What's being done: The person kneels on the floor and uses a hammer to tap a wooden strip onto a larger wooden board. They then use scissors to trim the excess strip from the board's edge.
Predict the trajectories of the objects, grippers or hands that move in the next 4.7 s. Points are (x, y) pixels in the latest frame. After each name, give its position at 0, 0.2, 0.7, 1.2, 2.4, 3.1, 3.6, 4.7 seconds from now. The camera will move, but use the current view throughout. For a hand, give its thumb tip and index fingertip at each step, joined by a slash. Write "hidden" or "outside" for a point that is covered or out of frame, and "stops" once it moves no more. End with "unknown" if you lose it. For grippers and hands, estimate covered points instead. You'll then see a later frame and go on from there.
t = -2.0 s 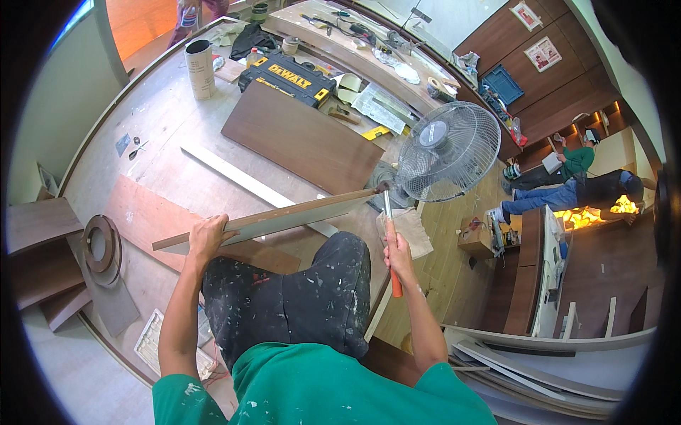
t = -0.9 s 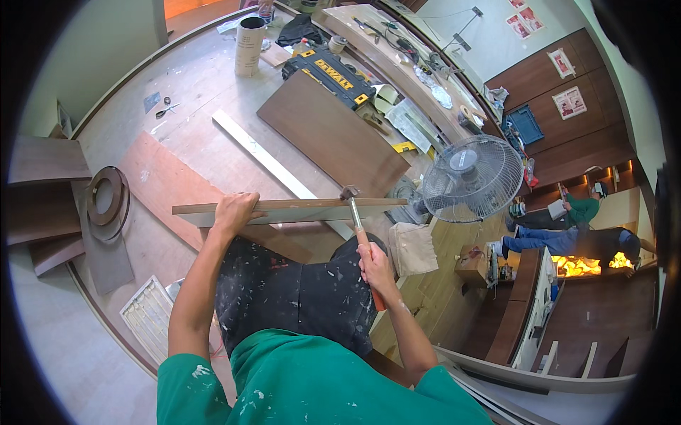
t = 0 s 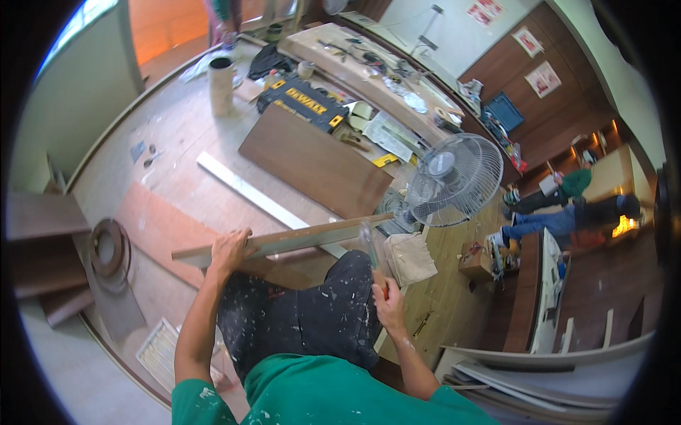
claw hammer with orange handle: (377, 266) (395, 300) (353, 324) (356, 326) hidden hidden hidden hidden
white-faced board with brown edge strip: (285, 240) (290, 242) (313, 235) (319, 225) (209, 132) (215, 221) (217, 222) (231, 225)
left hand: (259, 247)/(247, 238) (263, 249)/(256, 240) (285, 239)/(276, 232) (268, 221)/(258, 210) (178, 205)/(183, 186) (206, 257)/(219, 245) (211, 256)/(222, 253) (223, 261)/(222, 269)
right hand: (374, 285)/(377, 283) (386, 307)/(393, 307) (345, 332)/(351, 333) (353, 314)/(358, 315) (303, 224)/(318, 204) (237, 193)/(252, 179) (229, 211)/(243, 197) (324, 238)/(333, 228)

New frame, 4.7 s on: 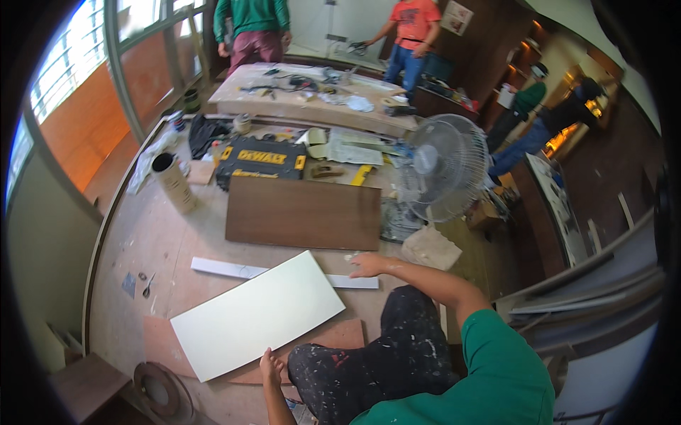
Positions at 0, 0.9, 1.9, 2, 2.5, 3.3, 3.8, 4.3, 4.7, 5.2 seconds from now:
left hand: (268, 347)/(269, 352) (289, 349)/(271, 345) (349, 319)/(344, 320) (376, 339)/(362, 344) (390, 336)/(372, 339) (384, 276)/(374, 276) (433, 276)/(424, 287) (448, 268)/(434, 270) (461, 271)/(459, 282) (463, 312)/(468, 315)
right hand: (349, 279)/(350, 264) (491, 363)/(486, 362) (441, 268)/(435, 271) (444, 282)/(438, 285) (471, 319)/(468, 322) (495, 321)/(493, 324) (515, 312)/(510, 315) (505, 239)/(505, 245) (493, 197)/(492, 197) (468, 112)/(462, 112)

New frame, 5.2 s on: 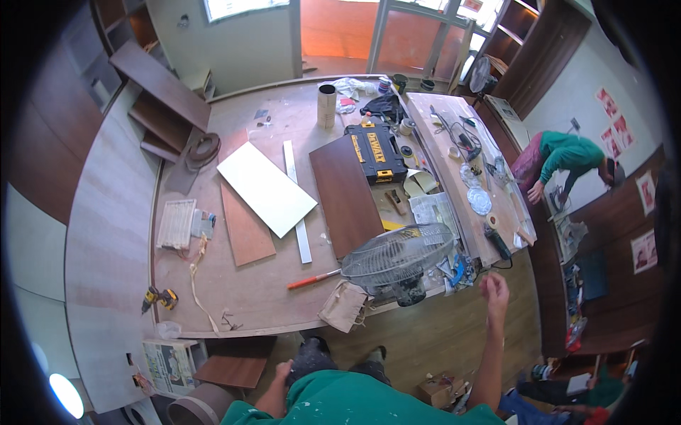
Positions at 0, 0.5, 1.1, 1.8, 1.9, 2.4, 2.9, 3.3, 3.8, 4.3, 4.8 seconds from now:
dark brown board with white back: (346, 197) (346, 197) (350, 198) (337, 190) (334, 183) (300, 180) (206, 285) (219, 300) (209, 283) (201, 278) (197, 266)
left hand: (291, 356)/(290, 365) (256, 361)/(261, 364) (295, 368)/(298, 372) (295, 365)/(298, 370) (296, 368)/(300, 373) (303, 396)/(303, 399) (195, 307)/(170, 293) (210, 314)/(206, 311) (201, 295)/(197, 293) (188, 297)/(183, 295) (189, 272)/(180, 277)
right hand: (490, 279)/(488, 274) (377, 191)/(383, 195) (375, 218)/(386, 219) (351, 206)/(359, 208) (345, 196)/(356, 196) (309, 177)/(324, 168) (224, 262)/(227, 255) (226, 282)/(227, 275) (214, 261)/(210, 253) (264, 156)/(271, 154) (269, 140)/(273, 130)

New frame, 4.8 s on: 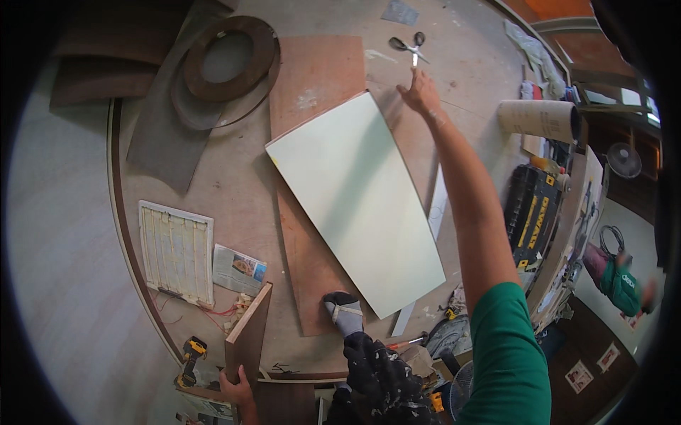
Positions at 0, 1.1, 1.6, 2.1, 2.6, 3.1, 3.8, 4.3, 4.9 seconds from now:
dark brown board with white back: (246, 351) (249, 346) (277, 393) (331, 407) (369, 412) (372, 404) (372, 400) (379, 404) (387, 413)
black-handled scissors: (412, 49) (448, 237) (422, 420) (406, 413) (397, 416) outside outside outside (402, 424)
left hand: (241, 367)/(228, 372) (248, 363)/(233, 363) (268, 397)/(252, 392) outside (355, 424)/(364, 420) (371, 405)/(373, 403) (367, 404)/(370, 402) (375, 407)/(378, 404) (389, 407)/(399, 403)
right hand: (397, 87)/(411, 67) (455, 235)/(449, 227) (402, 422)/(414, 398) (395, 414)/(402, 397) (391, 415)/(393, 401) outside/(378, 417) outside outside/(385, 421) (388, 424)/(390, 419)

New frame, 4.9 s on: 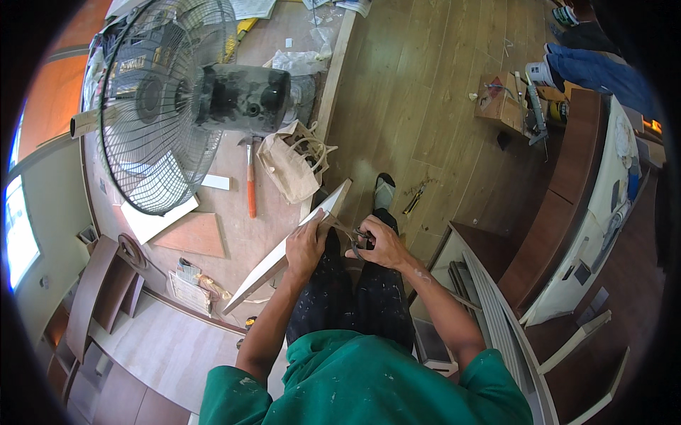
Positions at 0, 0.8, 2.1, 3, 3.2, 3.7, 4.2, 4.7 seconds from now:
dark brown board with white back: (285, 250) (291, 237) (288, 241) stops
black-handled scissors: (352, 236) (343, 240) (360, 238) (362, 239) (362, 238) (363, 239) stops
left hand: (324, 229)/(320, 211) (314, 239)/(315, 217) (327, 241)/(327, 214) stops
right hand: (348, 255)/(366, 237) (344, 261)/(363, 245) (357, 257)/(376, 240) (359, 258)/(377, 243) (361, 258)/(378, 243) (360, 258)/(379, 244) (361, 256)/(377, 245) (365, 255)/(377, 244)

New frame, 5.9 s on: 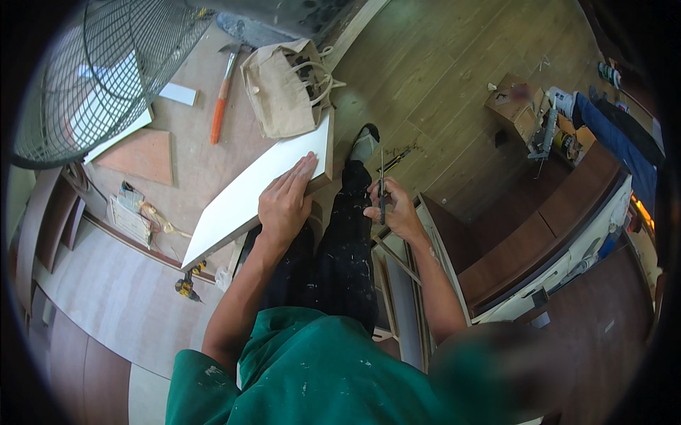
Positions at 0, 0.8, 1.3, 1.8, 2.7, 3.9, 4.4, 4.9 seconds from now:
dark brown board with white back: (259, 191) (280, 174) (293, 161) (299, 155) stops
black-handled scissors: (382, 189) (353, 151) (342, 133) (337, 131) (334, 129) (333, 129) (333, 131) (356, 135)
left hand: (306, 188)/(314, 158) (288, 178)/(289, 157) (291, 180)/(288, 164) (286, 186)/(285, 168) stops
right hand: (362, 213)/(375, 199) (341, 166)/(358, 164) (336, 143)/(341, 148) (331, 142)/(342, 149) (330, 141)/(343, 145) (332, 139)/(337, 143) (333, 141)/(337, 143) (347, 146)/(351, 143)

